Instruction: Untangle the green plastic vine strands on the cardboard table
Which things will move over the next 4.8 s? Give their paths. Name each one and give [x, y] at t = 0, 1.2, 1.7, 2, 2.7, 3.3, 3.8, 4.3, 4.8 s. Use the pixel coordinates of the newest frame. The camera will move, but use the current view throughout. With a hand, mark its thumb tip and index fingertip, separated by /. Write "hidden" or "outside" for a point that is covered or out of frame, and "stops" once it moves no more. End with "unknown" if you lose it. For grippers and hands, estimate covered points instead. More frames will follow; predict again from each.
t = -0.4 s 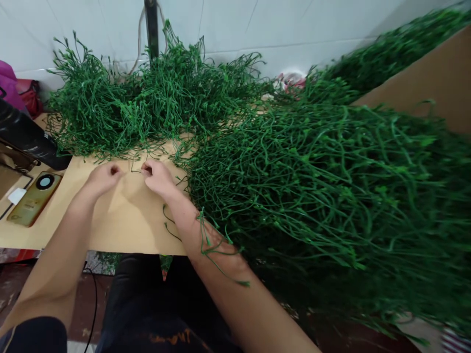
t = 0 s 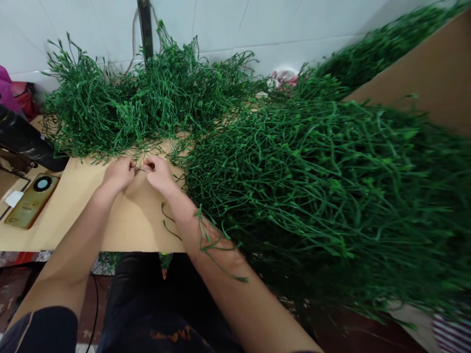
tangled bunch of green plastic vines: hidden [172, 141] [134, 126] [80, 88] [108, 180] [127, 175] [136, 172] [137, 171] [140, 176]
thin green plastic vine strand: [139, 168] hidden [146, 159] [142, 165] [134, 167] hidden hidden hidden hidden
left hand: [135, 170]/[133, 172] [171, 144]/[171, 137] [143, 121]/[146, 122] [104, 73]/[98, 84] [96, 168]/[101, 166] [102, 172]/[99, 173] [136, 183]/[138, 185] [143, 188]/[143, 197] [148, 196]/[147, 208]
right hand: [145, 167]/[144, 169] [140, 170]/[138, 168] [143, 167]/[138, 168] [142, 166]/[140, 167] [122, 182]/[128, 167] [124, 168]/[138, 173] [134, 155]/[144, 168] [136, 156]/[145, 169] [137, 160]/[147, 170]

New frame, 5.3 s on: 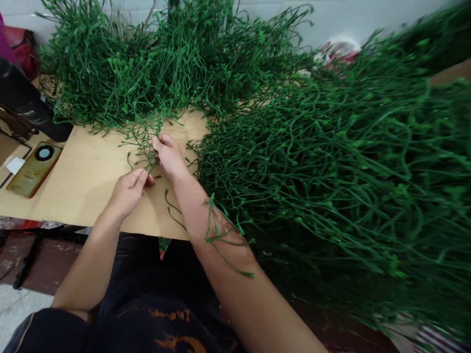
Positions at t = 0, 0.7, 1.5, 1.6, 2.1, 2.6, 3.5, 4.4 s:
tangled bunch of green plastic vines: [146, 153] [142, 154] [147, 152] [147, 154] [150, 145] [152, 132] [161, 137] [156, 137]
curved green plastic vine strand: [172, 210] [172, 210] [172, 210] [172, 210] [172, 210] [172, 210] [184, 214] [176, 203]
left hand: [150, 170]/[150, 184] [123, 152]/[124, 156] [145, 170]/[145, 179] [143, 171]/[143, 181] [164, 177]/[173, 187] [177, 154]/[176, 150] [176, 200]/[175, 212] [170, 208]/[170, 200]
right hand: [148, 131]/[155, 144] [144, 133]/[153, 146] [143, 133]/[154, 148] [142, 134]/[153, 149] [154, 129]/[160, 144] [158, 128]/[157, 141] [176, 116]/[171, 136] [164, 117]/[162, 135]

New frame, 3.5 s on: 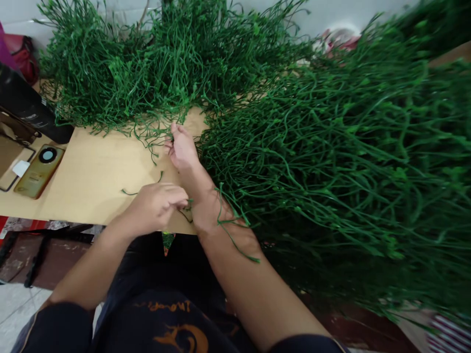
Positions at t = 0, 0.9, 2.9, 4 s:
tangled bunch of green plastic vines: [160, 135] [156, 135] [157, 115] [153, 137]
curved green plastic vine strand: [185, 209] [178, 199] hidden hidden
left hand: [177, 195]/[177, 208] [172, 204]/[171, 197] [183, 147]/[184, 133] [157, 163]/[157, 172]
right hand: [174, 113]/[170, 134] [163, 115]/[161, 133] unknown

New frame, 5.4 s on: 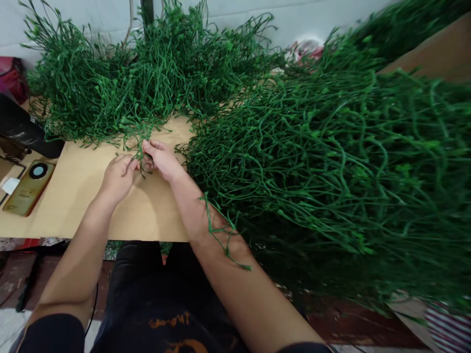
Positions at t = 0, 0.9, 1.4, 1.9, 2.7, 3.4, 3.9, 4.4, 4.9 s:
tangled bunch of green plastic vines: [140, 149] [145, 141] [145, 142] [145, 146] [147, 143] [140, 146] [137, 144] stops
long green plastic vine strand: hidden [159, 173] [308, 178] hidden hidden hidden hidden hidden hidden
left hand: [136, 161]/[136, 168] [149, 174]/[140, 185] [272, 196]/[250, 196] [149, 176]/[145, 169] [155, 167]/[147, 162] [121, 172]/[123, 163] [138, 164]/[134, 150] [158, 139]/[170, 128] [133, 153]/[134, 158]
right hand: [140, 140]/[148, 150] [143, 138]/[149, 148] [147, 137]/[152, 148] [144, 130]/[150, 145] [147, 129]/[152, 145] [144, 136]/[150, 147] [142, 138]/[147, 147] [136, 150]/[138, 154] [137, 149]/[141, 155]

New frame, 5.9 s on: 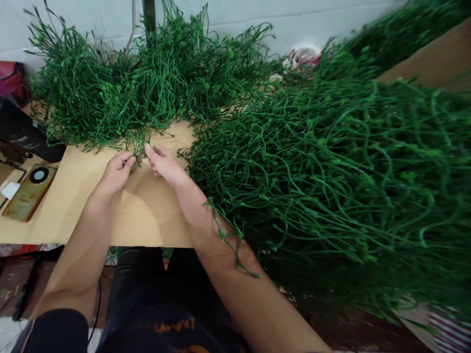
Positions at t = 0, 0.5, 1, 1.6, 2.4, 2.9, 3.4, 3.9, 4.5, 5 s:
tangled bunch of green plastic vines: [138, 150] [130, 155] [137, 156] [138, 159] [138, 159] [144, 155] [141, 156] [142, 155] [148, 156] [152, 156]
budded green plastic vine strand: hidden hidden hidden hidden hidden hidden hidden [144, 168] [186, 227] hidden
left hand: [135, 159]/[131, 167] [120, 152]/[121, 161] [138, 164]/[128, 174] [131, 157]/[130, 160] [145, 172]/[133, 185] [150, 193]/[141, 209] [134, 155]/[134, 161] [144, 173]/[140, 182] [170, 223]/[158, 234] [343, 177]/[300, 202]
right hand: [140, 142]/[150, 156] [130, 160]/[143, 170] [135, 146]/[148, 158] [135, 162]/[145, 162] [146, 163]/[141, 164] [149, 157]/[147, 160] [143, 160]/[149, 163] [151, 162]/[144, 162] unknown

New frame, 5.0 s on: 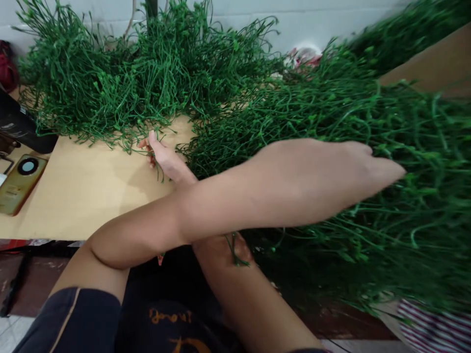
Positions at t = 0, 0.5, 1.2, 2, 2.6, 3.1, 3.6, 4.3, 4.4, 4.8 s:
tangled bunch of green plastic vines: [149, 150] [146, 149] [149, 155] [148, 153] [156, 157] [145, 157] [137, 162] [136, 171] [137, 177] [130, 162]
left hand: [345, 176]/[300, 200] [143, 154]/[140, 138] [141, 162]/[147, 145] [146, 149]/[140, 170] [163, 175]/[149, 191] [146, 164]/[144, 175] [129, 156]/[133, 172] [103, 147]/[107, 162] [89, 149]/[96, 161] [108, 146]/[110, 167]
right hand: [150, 132]/[138, 150] [143, 127]/[140, 145] [153, 123]/[144, 140] [154, 124]/[146, 138] [153, 128]/[154, 146] [143, 129]/[152, 147] [128, 158]/[135, 157] [126, 178]/[136, 178] [126, 181]/[135, 180] [126, 159]/[134, 160]

